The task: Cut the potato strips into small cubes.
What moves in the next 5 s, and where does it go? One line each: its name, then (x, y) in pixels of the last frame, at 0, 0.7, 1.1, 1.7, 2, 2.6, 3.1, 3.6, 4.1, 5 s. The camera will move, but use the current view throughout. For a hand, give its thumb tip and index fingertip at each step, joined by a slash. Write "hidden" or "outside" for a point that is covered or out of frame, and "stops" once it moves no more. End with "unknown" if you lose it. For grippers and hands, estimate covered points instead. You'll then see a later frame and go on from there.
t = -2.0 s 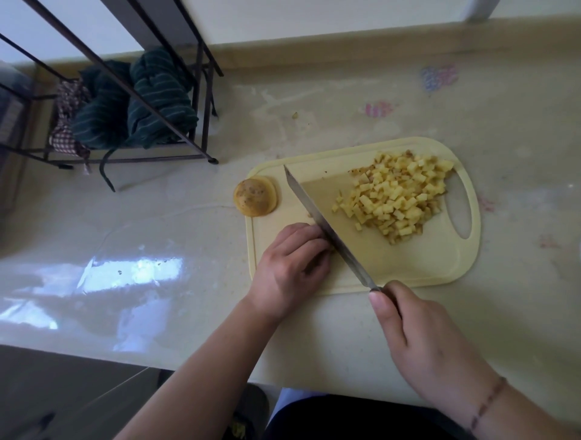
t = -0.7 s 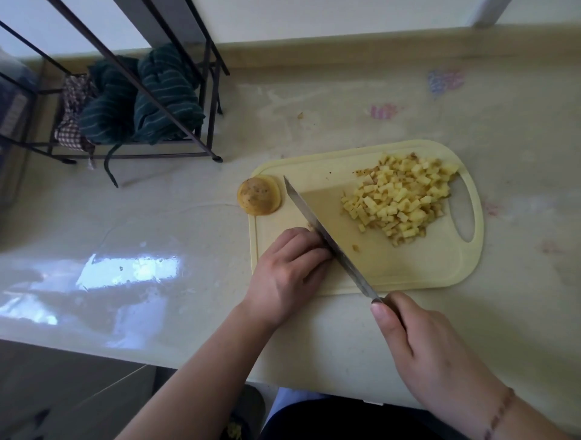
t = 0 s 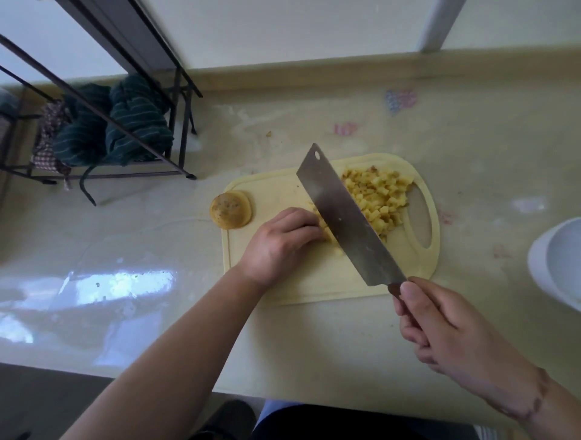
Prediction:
cleaver with wooden handle: (361, 238) (392, 267) (395, 279) (402, 278) (382, 277) (376, 256) (370, 262) (392, 280) (420, 286) (345, 261)
rounded potato end with skin: (229, 210) (229, 210) (229, 210) (231, 207) (232, 206) (262, 247) (266, 210) (262, 217) (276, 218) (246, 205)
large potato slice: hidden hidden hidden hidden (228, 216) (255, 272) (279, 292) (279, 292) (279, 292) (280, 271)
left hand: (311, 226)/(316, 229) (343, 257)/(324, 260) (356, 226)/(337, 234) (276, 196)/(277, 183) (252, 217)/(231, 183) (277, 267)/(272, 228) (273, 217)/(261, 185) (377, 232)/(353, 231) (295, 224)/(288, 191) (298, 286)/(292, 250)
right hand: (400, 287)/(402, 317) (448, 328)/(423, 280) (429, 329)/(421, 277) (510, 365)/(456, 293) (452, 333)/(444, 301) (434, 311)/(446, 308) (450, 320)/(453, 306) (440, 323)/(467, 312) (491, 345)/(507, 352) (384, 296)/(381, 323)

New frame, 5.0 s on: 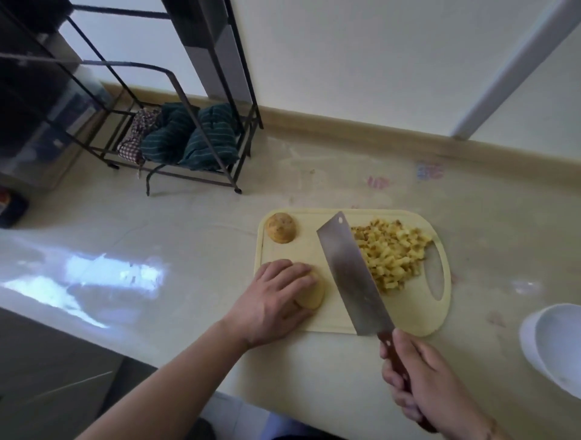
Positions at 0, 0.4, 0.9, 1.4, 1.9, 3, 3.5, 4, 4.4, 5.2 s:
cleaver with wooden handle: (361, 295) (351, 292) (348, 301) (342, 286) (344, 301) (341, 301) (334, 291) (344, 296) (336, 312) (335, 298)
large potato slice: (310, 289) (323, 276) (331, 277) (330, 274) (326, 274) (323, 277) (321, 276) (319, 277) (316, 280) (313, 278)
left hand: (312, 308)/(312, 276) (325, 293)/(325, 281) (323, 289)/(323, 278) (323, 290)/(325, 278) (320, 290)/(320, 281) (318, 288)/(317, 280) (318, 288)/(317, 280) (318, 289)/(315, 284) (313, 289)/(312, 284) (313, 289)/(310, 285)
right hand: (391, 331)/(382, 357) (373, 337)/(371, 354) (372, 351)/(370, 367) (359, 333)/(357, 355) (373, 361)/(363, 367) (368, 359)/(362, 364) (353, 337)/(357, 362) (363, 349)/(362, 369) (364, 370)/(354, 379) (357, 351)/(358, 369)

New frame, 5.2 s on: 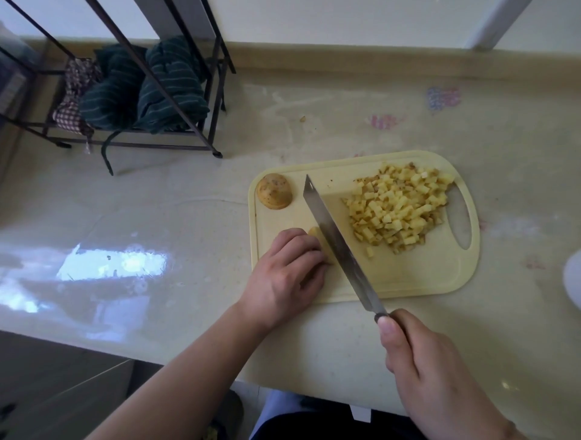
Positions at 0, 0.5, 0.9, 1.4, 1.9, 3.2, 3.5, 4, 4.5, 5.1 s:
cleaver with wooden handle: (351, 266) (346, 283) (347, 265) (342, 274) (344, 276) (396, 348) (438, 329) (371, 256) (361, 257) (364, 255)
large potato slice: (321, 246) (323, 248) (322, 250) (321, 251) hidden (318, 258) (326, 252) (328, 240) stops
left hand: (321, 257)/(317, 253) (318, 255)/(316, 251) (318, 255)/(314, 253) (314, 254)/(312, 254) (315, 257)/(313, 255) (314, 274)/(326, 235) (323, 270)/(318, 233) (332, 259)/(312, 225) (336, 259)/(319, 227) (332, 260)/(320, 209)
right hand: (388, 327)/(387, 344) (394, 349)/(392, 359) (385, 316)/(388, 334) (384, 336)/(385, 347) (386, 332)/(390, 346) (456, 380)/(476, 352) (501, 388)/(500, 392) (403, 310)/(398, 334) (395, 310)/(388, 331) (403, 306)/(396, 331)

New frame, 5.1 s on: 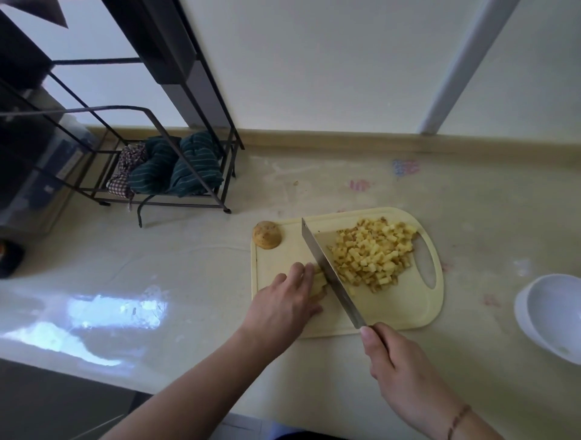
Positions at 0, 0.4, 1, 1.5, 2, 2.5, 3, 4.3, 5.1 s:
cleaver with wooden handle: (340, 290) (343, 286) (354, 317) (349, 290) (343, 313) (352, 289) (335, 307) (325, 306) (346, 290)
large potato slice: (318, 282) (323, 279) (325, 280) (322, 278) (320, 278) (317, 277) (315, 276) hidden (303, 284)
left hand: (320, 298)/(309, 254) (323, 300)/(310, 264) (322, 287)/(321, 283) (322, 289)/(319, 283) (317, 290)/(316, 284) (319, 291)/(315, 286) (313, 292)/(312, 287) (308, 292)/(306, 289) (305, 297)/(303, 293)
right hand: (370, 329)/(370, 355) (370, 325)/(371, 351) (387, 368)/(380, 376) (378, 335)/(373, 354) (381, 367)/(369, 371) (378, 331)/(378, 356) (369, 361)/(361, 368) (356, 352)/(361, 371) (374, 333)/(376, 359)

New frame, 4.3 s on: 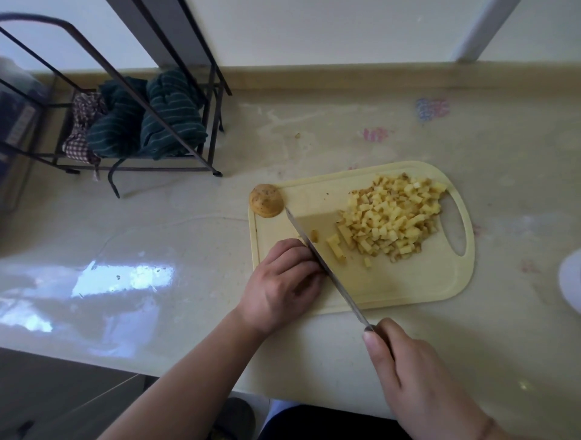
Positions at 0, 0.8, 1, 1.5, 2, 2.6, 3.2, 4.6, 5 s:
cleaver with wooden handle: (340, 288) (365, 268) (357, 269) (351, 271) (344, 272) (348, 295) (343, 274) (389, 262) (392, 272)
large potato slice: hidden (310, 257) (318, 253) (318, 257) (322, 258) (319, 258) (317, 257) hidden hidden
left hand: (317, 266)/(314, 262) (314, 271)/(312, 267) (321, 266)/(315, 260) (313, 265)/(306, 249) (315, 269)/(312, 256) (320, 262)/(320, 260) (312, 265)/(308, 261) (283, 253)/(304, 246) (365, 259)/(336, 269)
right hand: (384, 348)/(384, 358) (404, 321)/(401, 344) (399, 329)/(388, 343) (383, 324)/(384, 347) (383, 328)/(381, 342) (386, 350)/(384, 362) (382, 334)/(378, 347) (431, 324)/(441, 333) (425, 315)/(456, 317)

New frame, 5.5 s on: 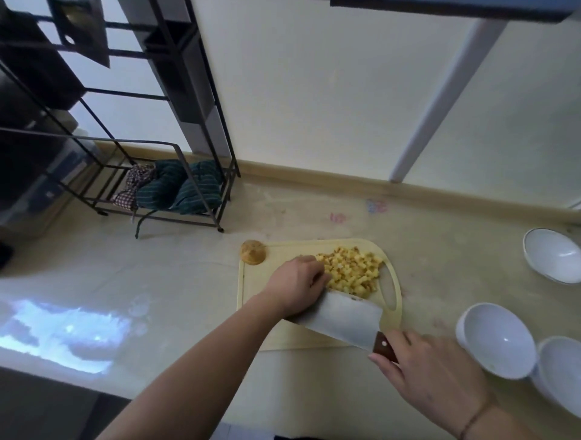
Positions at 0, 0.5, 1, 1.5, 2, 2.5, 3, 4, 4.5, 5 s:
cleaver with wooden handle: (350, 322) (318, 330) (331, 312) (324, 314) (317, 329) (323, 327) (313, 318) (302, 314) (305, 321) (294, 314)
rounded potato end with skin: (252, 252) (256, 252) (260, 252) (273, 293) (290, 317) (291, 316) (291, 321) (285, 333) stops
left hand: (326, 273)/(313, 282) (267, 256)/(266, 241) (255, 269)/(262, 248) (280, 308)/(273, 285) (295, 322)/(292, 312) (293, 321)/(291, 313) (291, 319)/(289, 314) (289, 322)/(287, 316) (285, 324)/(283, 320) (284, 325)/(285, 321)
right hand: (376, 359)/(400, 363) (348, 344)/(354, 377) (358, 333)/(358, 363) (348, 338)/(349, 366) (343, 356)/(353, 381) (364, 354)/(359, 361) (348, 339)/(345, 351) (330, 337)/(341, 358) (339, 347)/(344, 361) (321, 337)/(329, 355)

